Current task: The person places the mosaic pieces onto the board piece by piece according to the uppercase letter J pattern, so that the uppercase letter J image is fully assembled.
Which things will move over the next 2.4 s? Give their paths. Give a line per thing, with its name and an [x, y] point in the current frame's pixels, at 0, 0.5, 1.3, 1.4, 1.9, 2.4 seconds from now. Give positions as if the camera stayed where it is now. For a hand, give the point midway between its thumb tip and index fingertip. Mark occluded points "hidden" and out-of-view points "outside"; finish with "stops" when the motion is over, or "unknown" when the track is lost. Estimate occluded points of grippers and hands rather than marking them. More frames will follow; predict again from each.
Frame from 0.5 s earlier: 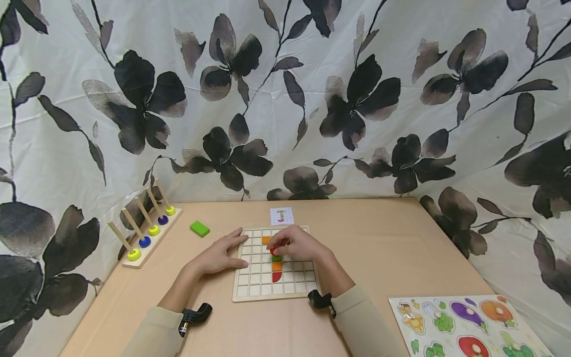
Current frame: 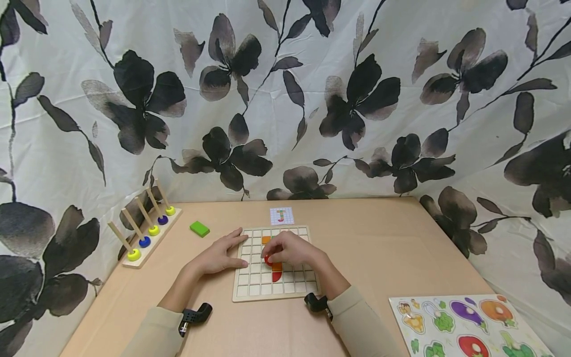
red quarter-circle mosaic piece: [269, 261] [266, 270] [267, 276] stops
right hand: [263, 261] [261, 270] [261, 275] [261, 277] [262, 280] [263, 282]

